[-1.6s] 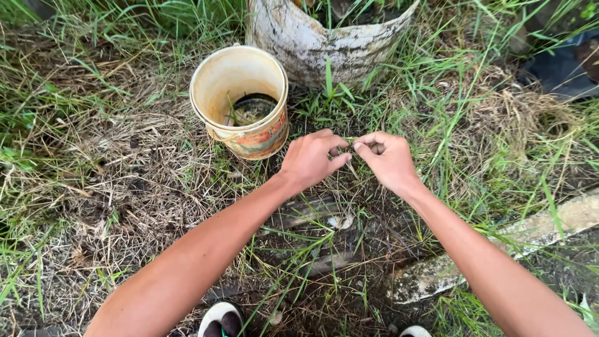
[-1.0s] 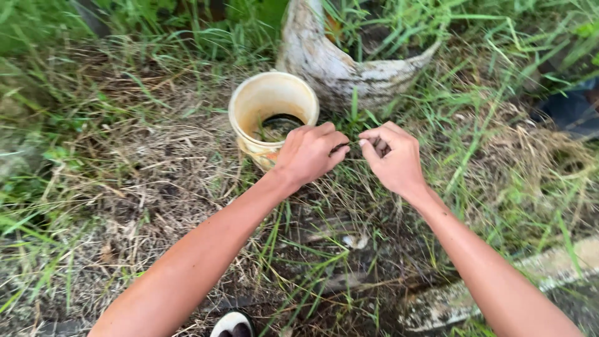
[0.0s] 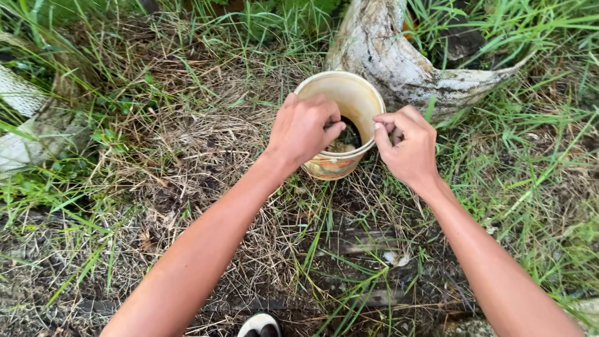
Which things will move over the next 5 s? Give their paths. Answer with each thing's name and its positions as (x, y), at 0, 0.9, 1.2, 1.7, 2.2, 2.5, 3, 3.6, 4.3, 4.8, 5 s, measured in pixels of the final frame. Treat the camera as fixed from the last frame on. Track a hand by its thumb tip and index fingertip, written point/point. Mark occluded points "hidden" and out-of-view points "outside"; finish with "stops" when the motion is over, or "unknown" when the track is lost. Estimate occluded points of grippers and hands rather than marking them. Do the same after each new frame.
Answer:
left hand: (341, 128)/(329, 124) (421, 219)/(417, 214) (414, 211)/(410, 211) (402, 201)/(417, 190) (400, 198)/(413, 189) (397, 200)/(414, 189) (396, 201)/(413, 190) (395, 208)/(410, 192) (412, 213)/(410, 189) (447, 211)/(441, 198) (444, 207)/(438, 199)
right hand: (378, 126)/(376, 119) (456, 216)/(456, 213) (443, 218)/(447, 216) (433, 206)/(433, 203) (429, 198)/(427, 193) (431, 199)/(432, 197) (430, 200)/(433, 198) (431, 202)/(433, 198) (444, 202)/(444, 198) (451, 202)/(449, 196) (451, 202)/(449, 196)

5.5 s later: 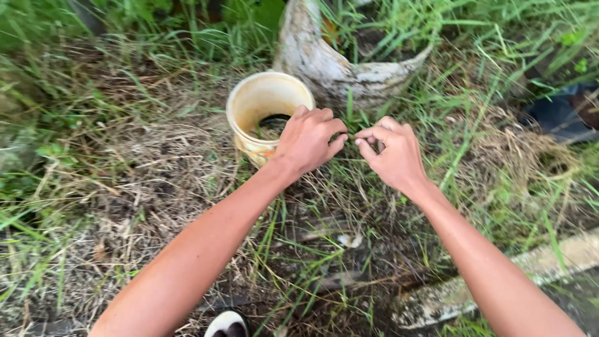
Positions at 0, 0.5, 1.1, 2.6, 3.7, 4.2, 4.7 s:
small weed sprig: (351, 136) (291, 103) hidden hidden hidden hidden hidden
left hand: (342, 140)/(340, 133) (283, 109)/(280, 102) (267, 108)/(262, 111) (333, 180)/(328, 178) (347, 169)/(347, 161) (350, 173)/(349, 167) (374, 168)/(368, 172)
right hand: (359, 144)/(359, 138) (300, 106)/(300, 102) (307, 105)/(304, 100) (381, 177)/(382, 172) (375, 159)/(371, 158) (377, 164)/(375, 165) (390, 182)/(392, 181)

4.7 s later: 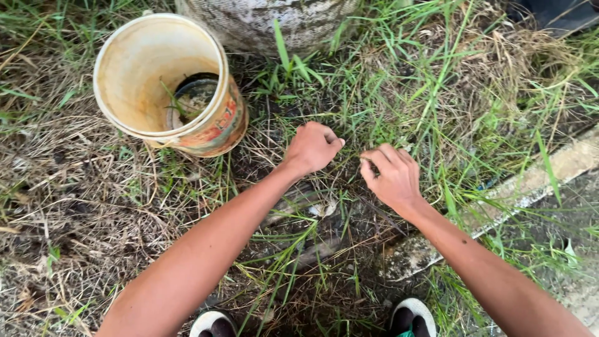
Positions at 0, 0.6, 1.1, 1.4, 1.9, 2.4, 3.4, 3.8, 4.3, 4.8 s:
small weed sprig: hidden hidden hidden hidden (346, 149) (330, 142) hidden hidden hidden hidden
left hand: (341, 143)/(336, 147) (340, 148)/(338, 151) (345, 151)/(340, 152) (344, 158)/(340, 160) (340, 160)/(338, 156) (324, 150)/(322, 143) (171, 88)/(166, 71) (172, 85)/(162, 92) (283, 165)/(269, 157) (283, 190)/(284, 179)
right hand: (364, 159)/(366, 158) (357, 140)/(351, 140) (349, 136)/(348, 141) (348, 141)/(345, 145) (353, 138)/(349, 138) (353, 137)/(345, 114) (222, 74)/(216, 61) (247, 85)/(243, 74) (310, 146)/(309, 132) (338, 170)/(336, 163)

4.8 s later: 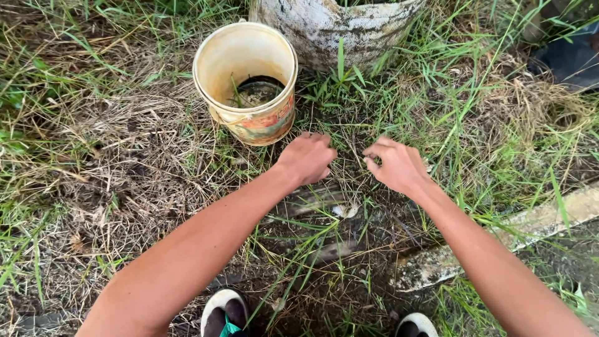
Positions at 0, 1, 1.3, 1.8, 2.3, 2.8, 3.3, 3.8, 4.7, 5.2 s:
small weed sprig: hidden hidden hidden hidden hidden hidden (357, 128) (361, 124) (277, 76) hidden
left hand: (321, 169)/(322, 161) (331, 159)/(331, 154) (331, 160)/(331, 155) (334, 163)/(331, 156) (333, 163)/(330, 155) (332, 162)/(330, 155) (343, 147)/(340, 136) (358, 131)/(353, 125) (263, 82)/(259, 77) (251, 73)/(258, 65)
right hand: (369, 160)/(367, 156) (358, 148)/(361, 149) (358, 149)/(362, 148) (357, 161)/(357, 159) (358, 161)/(360, 163) (361, 159)/(361, 158) (360, 140)/(361, 135) (366, 125)/(366, 125) (288, 79)/(288, 70) (288, 77)/(286, 71)

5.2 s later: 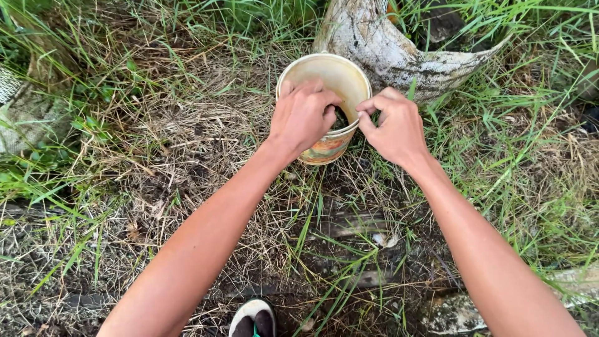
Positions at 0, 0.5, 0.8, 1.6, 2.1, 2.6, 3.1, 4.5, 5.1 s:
small weed sprig: hidden hidden hidden hidden hidden hidden hidden (416, 168) (402, 153)
left hand: (329, 109)/(337, 103) (366, 119)/(347, 123) (394, 163)/(383, 159) (369, 185)/(362, 182) (369, 191)/(373, 170) (372, 192)/(369, 176) (375, 193)/(370, 179) (410, 175)/(403, 167) (396, 158)/(388, 151)
right hand: (362, 116)/(360, 111) (382, 142)/(383, 138) (408, 163)/(409, 159) (405, 188)/(403, 183) (395, 183)/(397, 178) (395, 184)/(397, 182) (401, 183)/(403, 183) (423, 170)/(423, 165) (412, 156)/(412, 148)

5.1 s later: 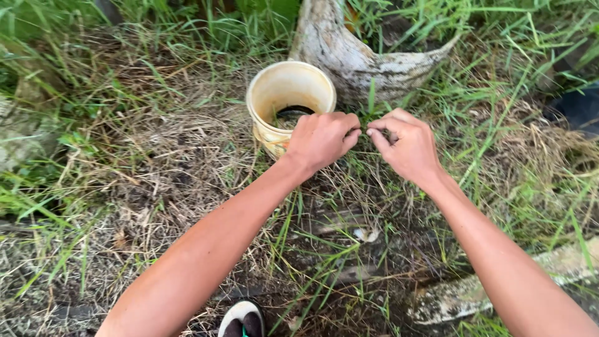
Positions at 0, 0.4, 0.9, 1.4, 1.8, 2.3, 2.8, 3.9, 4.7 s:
small weed sprig: (363, 130) (319, 110) hidden hidden hidden hidden hidden hidden hidden
left hand: (358, 134)/(351, 129) (312, 115)/(306, 111) (296, 108)/(293, 107) (305, 107)/(297, 106) (345, 148)/(337, 145) (336, 164)/(333, 165) (344, 169)/(340, 173) (341, 179)/(339, 176) (363, 150)/(361, 148)
right hand: (372, 133)/(372, 126) (328, 111)/(328, 104) (321, 106)/(315, 100) (335, 104)/(331, 96) (363, 142)/(361, 136) (376, 167)/(376, 167) (362, 181)/(362, 180) (367, 173)/(370, 172) (372, 151)/(372, 149)

